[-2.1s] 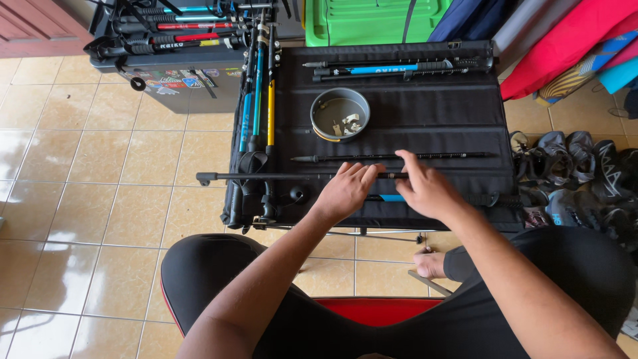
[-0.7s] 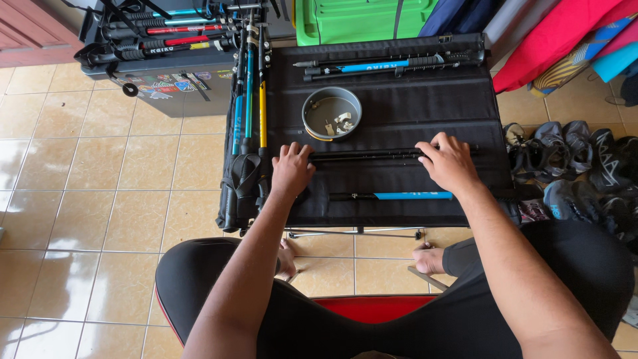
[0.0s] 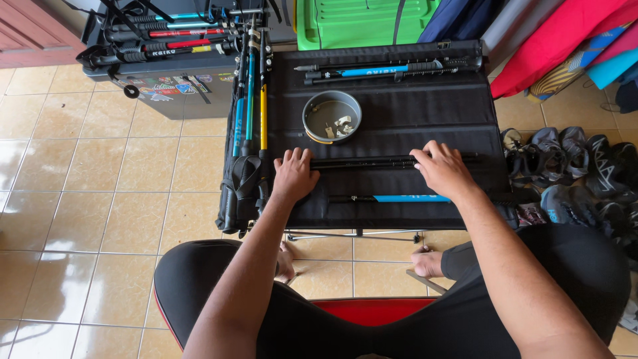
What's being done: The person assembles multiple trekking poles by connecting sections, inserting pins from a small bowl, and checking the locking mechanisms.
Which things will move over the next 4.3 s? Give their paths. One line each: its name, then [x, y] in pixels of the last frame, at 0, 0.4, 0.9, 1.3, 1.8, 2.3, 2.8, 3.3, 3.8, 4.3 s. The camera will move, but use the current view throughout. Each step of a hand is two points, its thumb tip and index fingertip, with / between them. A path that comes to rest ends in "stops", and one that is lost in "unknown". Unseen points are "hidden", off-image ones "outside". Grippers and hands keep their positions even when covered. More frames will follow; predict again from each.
blue pole section with handle: [419, 198] [419, 198] [405, 191] [397, 173] [386, 161] [385, 166] [395, 165] [410, 157] [416, 139] [422, 81]
left hand: [314, 175]/[310, 161] [320, 177]/[322, 153] [340, 199]/[339, 188] [319, 149]/[326, 154] [298, 152]/[296, 151] [312, 179]/[310, 162] [314, 179]/[312, 162] [313, 176]/[312, 163] [313, 169]/[314, 158] [321, 107]/[322, 94]
right hand: [419, 167]/[413, 155] [417, 167]/[414, 155] [419, 197]/[417, 191] [421, 185]/[416, 169] [429, 166]/[423, 152] [423, 170]/[420, 157] [432, 172]/[429, 162] [432, 170]/[429, 155] [442, 166]/[429, 148] [449, 114]/[440, 98]

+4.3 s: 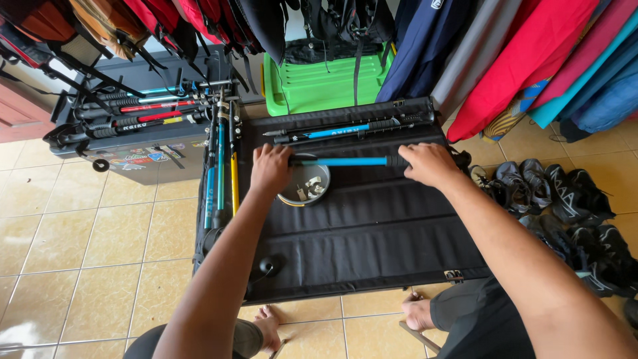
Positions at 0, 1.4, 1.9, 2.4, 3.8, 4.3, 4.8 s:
blue pole section with handle: [367, 162] [362, 142] [361, 148] stops
left hand: [290, 169]/[290, 157] [293, 145]/[297, 143] [302, 156]/[296, 144] [306, 148]/[298, 146] [307, 161]/[300, 144] [304, 159]/[298, 144] [301, 162]/[296, 150]
right hand: [410, 167]/[400, 152] [401, 142]/[396, 130] [396, 151]/[394, 135] [398, 132]/[389, 116] [399, 133]/[400, 130] [394, 128]/[400, 129] [405, 153]/[405, 139]

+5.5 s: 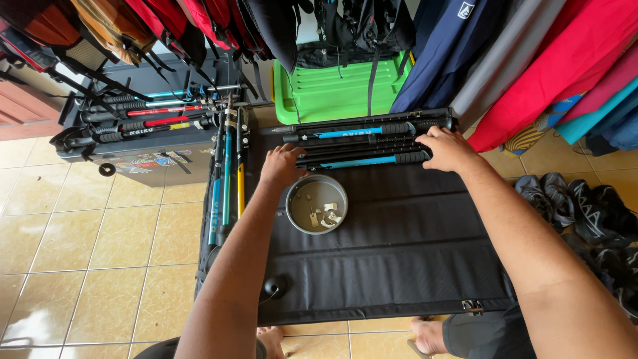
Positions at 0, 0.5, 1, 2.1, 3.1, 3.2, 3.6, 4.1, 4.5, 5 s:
left hand: [306, 173]/[305, 154] [299, 169]/[298, 155] [298, 171]/[297, 157] [306, 159]/[305, 149] [322, 169]/[305, 158] [322, 169]/[306, 152] [318, 174]/[313, 155] [316, 165]/[315, 151] [318, 172]/[314, 149] [319, 175]/[323, 154]
right hand: [424, 166]/[418, 143] [406, 165]/[408, 142] [402, 167]/[409, 146] [401, 169]/[401, 153] [400, 170]/[398, 149] [400, 170]/[397, 149] [399, 168]/[396, 149] [403, 153]/[400, 141] [400, 148]/[399, 142] [398, 151]/[403, 146]

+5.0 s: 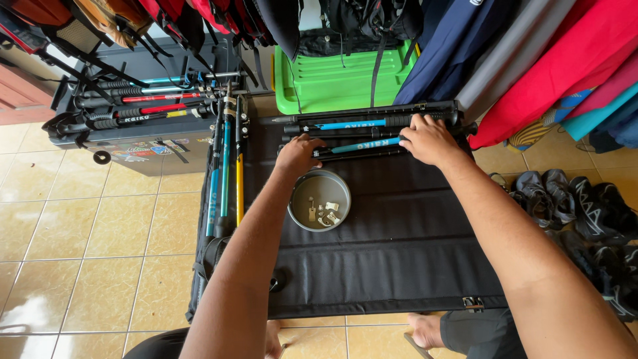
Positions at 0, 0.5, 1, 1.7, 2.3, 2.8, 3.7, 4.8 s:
yellow and black trekking pole: [239, 188] [239, 188] [239, 188] [239, 188] [239, 188] [239, 188] [239, 188] [256, 182]
left hand: [320, 167]/[324, 146] [321, 162]/[325, 145] [321, 167]/[325, 139] [322, 164]/[322, 141] [316, 168]/[319, 143] [305, 164]/[307, 150] [241, 220]/[238, 209] [248, 215]/[247, 210]
right hand: [401, 144]/[407, 139] [403, 144]/[405, 134] [406, 139]/[403, 132] [395, 128]/[392, 105] [379, 155]/[376, 137] [388, 160]/[385, 145] [286, 210]/[283, 203] [261, 199]/[267, 202]

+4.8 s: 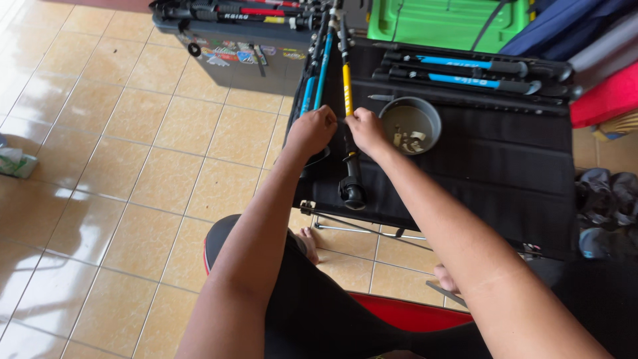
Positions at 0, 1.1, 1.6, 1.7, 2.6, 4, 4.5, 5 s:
yellow and black trekking pole: [348, 98] [475, 179] [483, 185] stops
left hand: [335, 125]/[333, 122] [372, 167]/[372, 150] [382, 189]/[387, 172] [382, 188]/[389, 174] [390, 190]/[395, 178] stops
right hand: [347, 116]/[349, 122] [508, 190]/[498, 179] [519, 190]/[505, 184] [517, 192]/[506, 187] [404, 175]/[408, 189] [401, 178]/[403, 193] [407, 181]/[410, 181] [402, 178]/[404, 187]

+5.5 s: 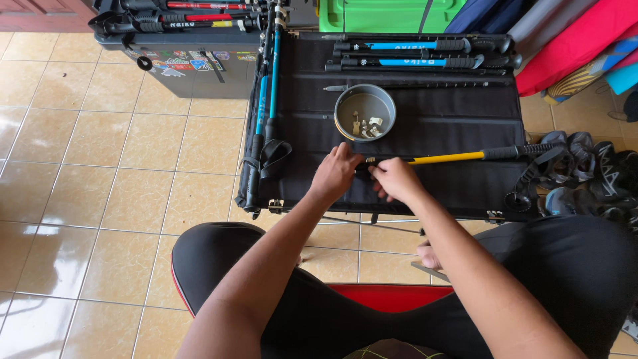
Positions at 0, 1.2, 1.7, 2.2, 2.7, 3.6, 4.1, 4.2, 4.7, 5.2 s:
left hand: [354, 171]/[359, 162] [359, 174]/[358, 162] [360, 176]/[361, 162] [361, 173]/[360, 162] [361, 173]/[362, 162] [359, 173]/[361, 162] [360, 175]/[362, 162] [361, 175]/[362, 159] [368, 165]/[366, 163] [366, 167]/[371, 156]
right hand: [370, 169]/[371, 180] [366, 170]/[367, 159] [367, 174]/[367, 181] [371, 166]/[367, 170] [368, 167]/[368, 173] [371, 167]/[366, 176] [367, 170]/[373, 167] stops

